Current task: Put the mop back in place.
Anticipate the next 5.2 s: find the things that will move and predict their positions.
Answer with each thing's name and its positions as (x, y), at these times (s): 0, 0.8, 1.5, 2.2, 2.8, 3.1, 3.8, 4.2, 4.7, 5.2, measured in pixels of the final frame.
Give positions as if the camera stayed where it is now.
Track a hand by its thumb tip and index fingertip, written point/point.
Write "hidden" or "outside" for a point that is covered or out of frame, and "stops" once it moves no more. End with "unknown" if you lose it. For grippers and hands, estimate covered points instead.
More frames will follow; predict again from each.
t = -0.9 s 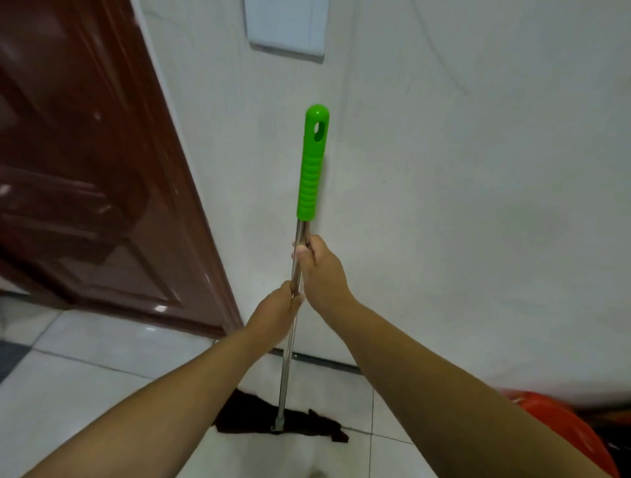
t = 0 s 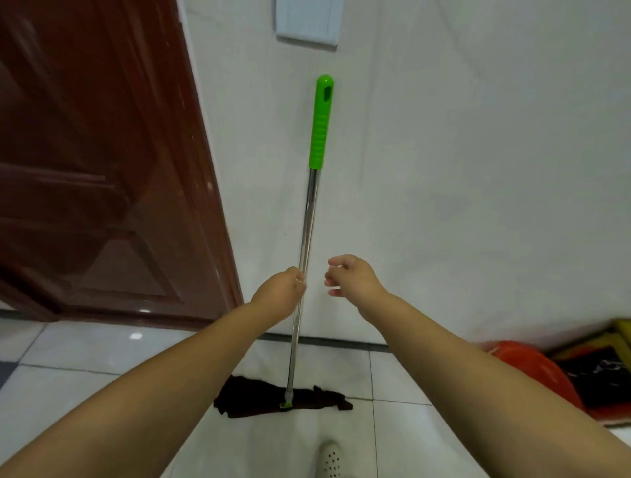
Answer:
mop with green grip and black head: (304, 266) (367, 310) stops
teal broom and dustpan set: hidden outside outside outside outside outside outside (624, 475) (538, 431) (484, 383)
left hand: (299, 280)/(301, 281) outside outside outside outside outside outside outside outside outside
right hand: (333, 272)/(328, 265) outside unknown

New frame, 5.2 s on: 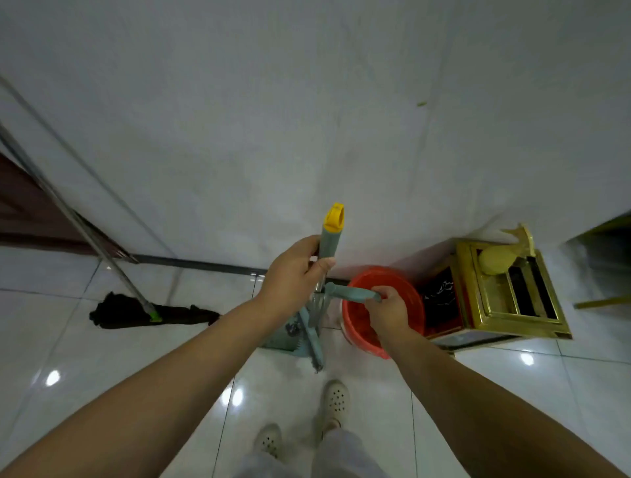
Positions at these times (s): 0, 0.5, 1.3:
teal broom and dustpan set: (317, 301) (318, 280) (327, 258)
left hand: (331, 254)/(331, 242) (352, 208)/(347, 201) (352, 244)/(349, 225)
right hand: (370, 299)/(369, 291) (378, 258)/(377, 255) (400, 295)/(393, 285)

